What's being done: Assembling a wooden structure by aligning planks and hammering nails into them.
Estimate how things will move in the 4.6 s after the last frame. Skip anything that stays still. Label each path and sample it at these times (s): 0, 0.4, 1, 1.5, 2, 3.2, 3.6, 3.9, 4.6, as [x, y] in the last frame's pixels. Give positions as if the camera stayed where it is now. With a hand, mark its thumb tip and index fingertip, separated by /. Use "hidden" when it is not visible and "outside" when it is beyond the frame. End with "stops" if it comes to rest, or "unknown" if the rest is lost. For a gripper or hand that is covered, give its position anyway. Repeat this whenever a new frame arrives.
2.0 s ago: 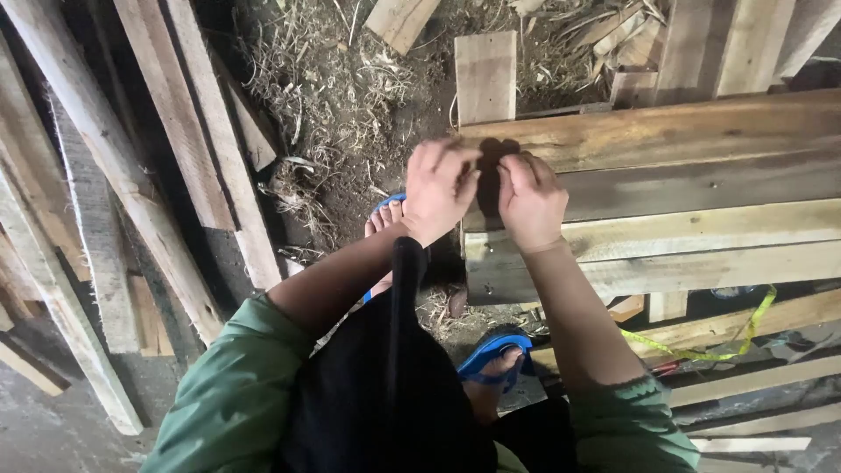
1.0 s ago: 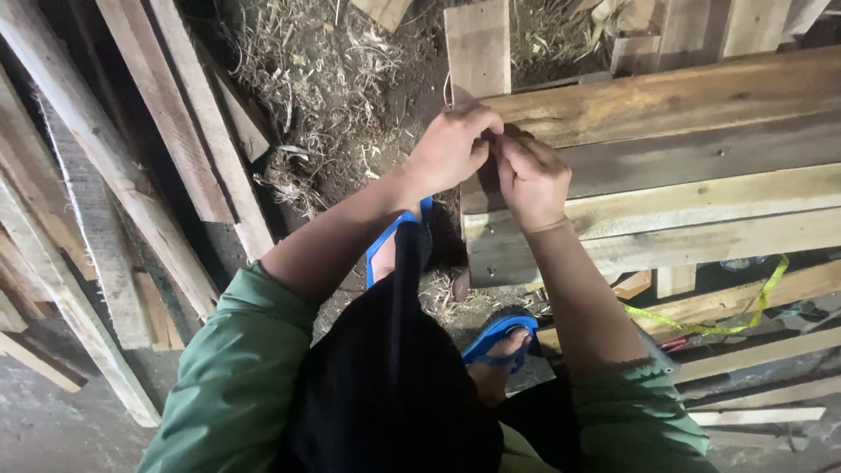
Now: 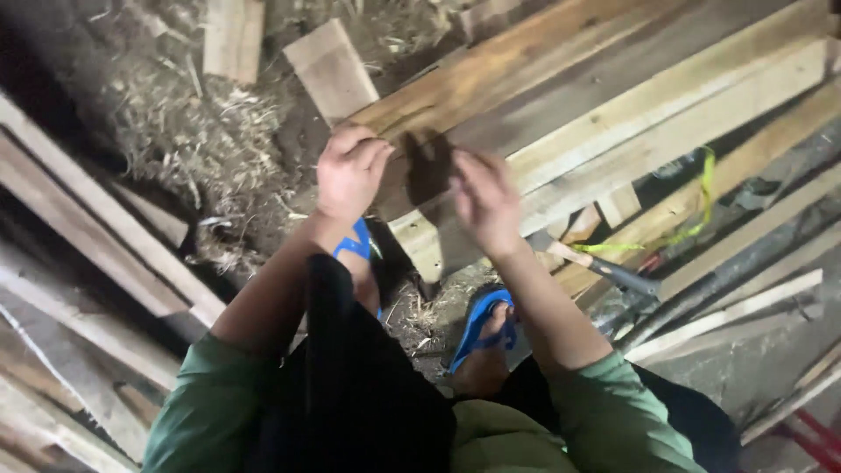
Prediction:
claw hammer: [587, 261] [589, 268] [594, 274] [589, 267] [438, 182] [427, 181] [413, 183] [408, 190] [427, 180]
right hand: [454, 178]/[453, 155] [674, 275]/[674, 282] [565, 260]/[569, 257] [582, 279]/[579, 282] [440, 197]/[462, 202] [434, 198]/[459, 204] [416, 194]/[438, 197] [423, 200]/[431, 192] [431, 196]/[457, 206]

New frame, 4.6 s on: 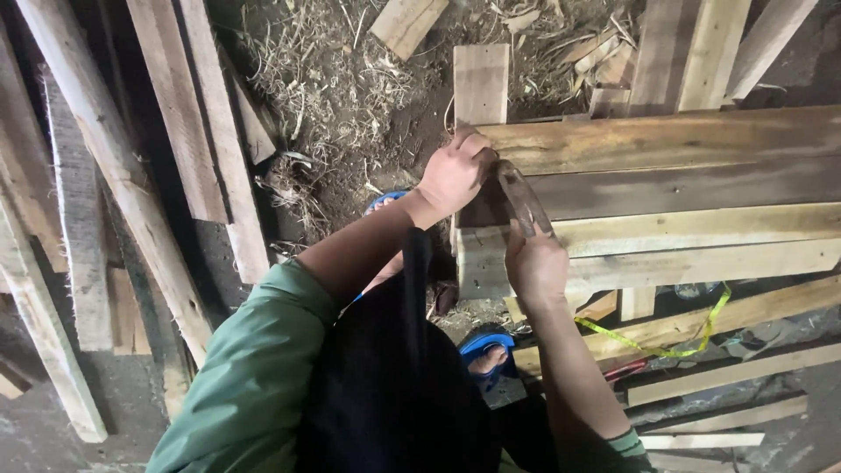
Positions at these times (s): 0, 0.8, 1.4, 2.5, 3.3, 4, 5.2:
claw hammer: [526, 208] [559, 211] [521, 213] [561, 222] [552, 214] [514, 198] [519, 218]
left hand: [490, 158]/[489, 156] [479, 167]/[484, 157] [470, 180]/[483, 154] [471, 160]/[476, 153] [482, 160]/[477, 156] [474, 166]/[484, 145] [468, 163]/[451, 167]
right hand: [506, 222]/[523, 240] [533, 229]/[546, 226] [508, 230]/[514, 231] [530, 227]/[542, 232] [515, 226]/[534, 224] [491, 220]/[504, 244] [491, 222]/[484, 187]

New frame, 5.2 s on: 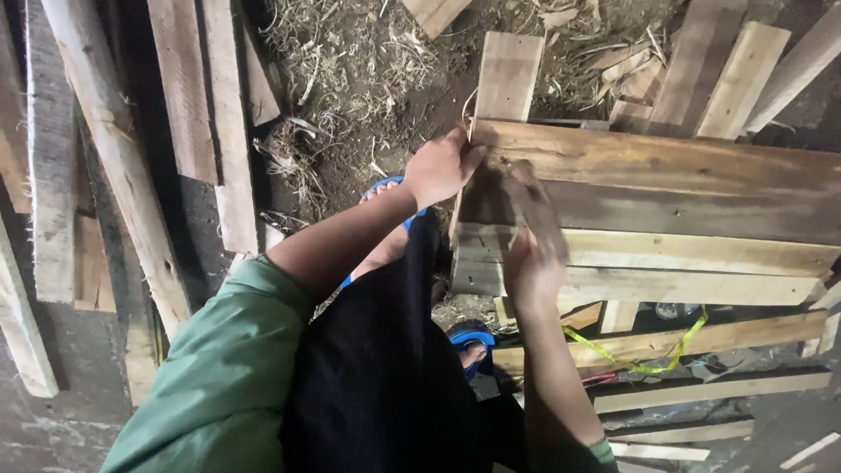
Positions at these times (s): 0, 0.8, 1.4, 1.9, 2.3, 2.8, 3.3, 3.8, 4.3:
claw hammer: [535, 215] [585, 211] [527, 205] [526, 203] [524, 208] [532, 201] [550, 202] [564, 209] [541, 206]
right hand: [505, 216]/[504, 179] [557, 231]/[547, 233] [513, 212]/[520, 189] [509, 219]/[514, 232] [505, 215]/[509, 206] [512, 220]/[525, 230] [525, 215]/[539, 241] [529, 221]/[547, 220] [518, 225]/[518, 230]

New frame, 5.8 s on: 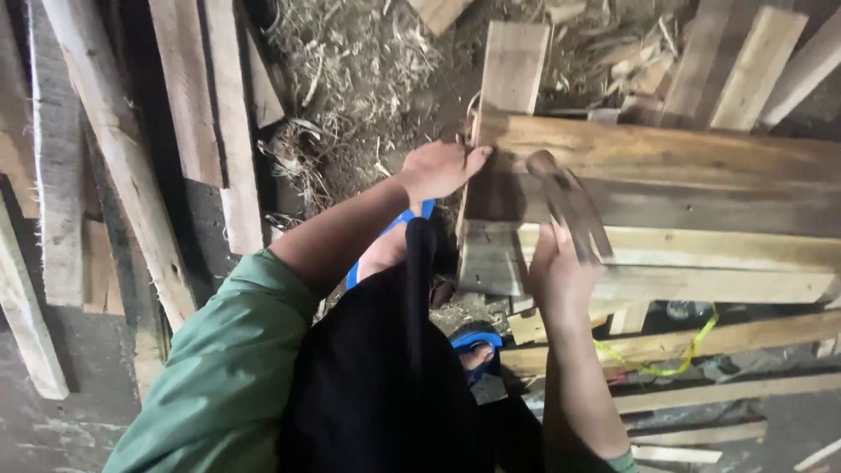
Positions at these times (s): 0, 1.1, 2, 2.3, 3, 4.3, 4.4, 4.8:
claw hammer: [569, 209] [530, 203] [530, 207] [571, 214] [536, 197] [551, 199] [580, 217] [573, 211]
right hand: [537, 228]/[552, 225] [508, 217]/[519, 220] [509, 212]/[517, 224] [529, 219]/[551, 222] [523, 218]/[527, 219] [527, 219]/[536, 202] [541, 225]/[549, 222] [535, 224]/[551, 219]

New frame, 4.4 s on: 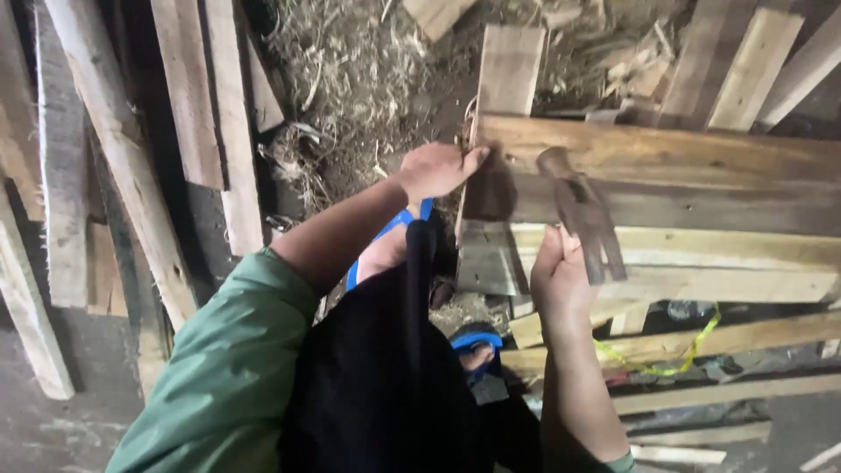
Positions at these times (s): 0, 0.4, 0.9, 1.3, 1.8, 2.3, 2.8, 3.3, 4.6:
claw hammer: [580, 217] [573, 210] [563, 216] [570, 216] [541, 212] [525, 202] [525, 205] [524, 203] [521, 199]
left hand: [480, 147]/[451, 182] [485, 149]/[449, 181] [479, 155]/[447, 179] [479, 152]/[447, 179] [482, 153]/[443, 185] [476, 159]/[443, 186] [476, 152]/[445, 189] [476, 165]/[441, 197] [474, 157]/[443, 185]
right hand: [540, 225]/[549, 222] [535, 224]/[550, 219] [540, 233]/[539, 228] [530, 230]/[546, 225] [519, 238]/[525, 240] [508, 214]/[513, 216] [501, 217]/[513, 233] [517, 235]/[524, 235] [501, 215]/[520, 234]

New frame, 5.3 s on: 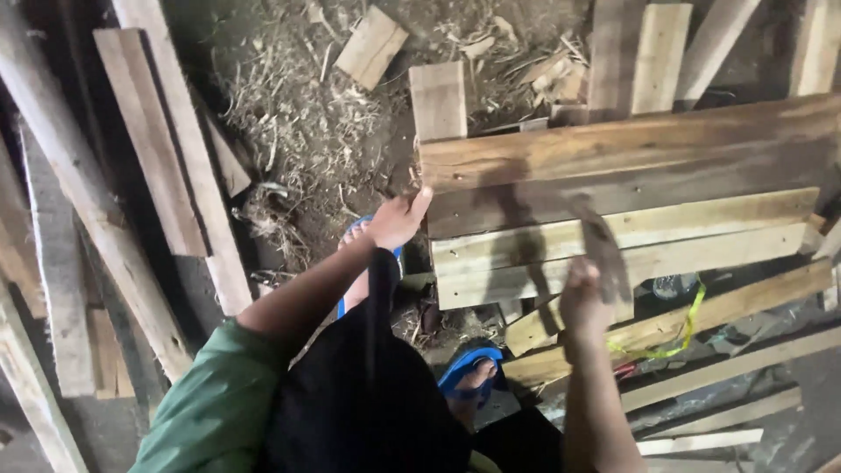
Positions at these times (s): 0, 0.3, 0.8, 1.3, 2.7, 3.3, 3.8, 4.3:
claw hammer: [597, 247] [646, 316] [639, 355] [617, 366] hidden hidden hidden hidden
wooden plank structure: [631, 200] [631, 200] [631, 200] [640, 168] [598, 149] [605, 156] [598, 167] [603, 140]
left hand: [428, 188]/[422, 221] [450, 230]/[421, 226] [446, 239]/[433, 221] [444, 211]/[429, 197] [293, 86]/[304, 77] [350, 99]/[352, 75] [385, 81]/[383, 44] [371, 96]/[362, 94]
right hand: [569, 265]/[581, 270] [643, 315]/[650, 320] [659, 334]/[666, 347] [769, 246]/[740, 240] [755, 246]/[746, 233] [772, 240]/[748, 195] [638, 243]/[629, 204] [710, 233]/[696, 191]

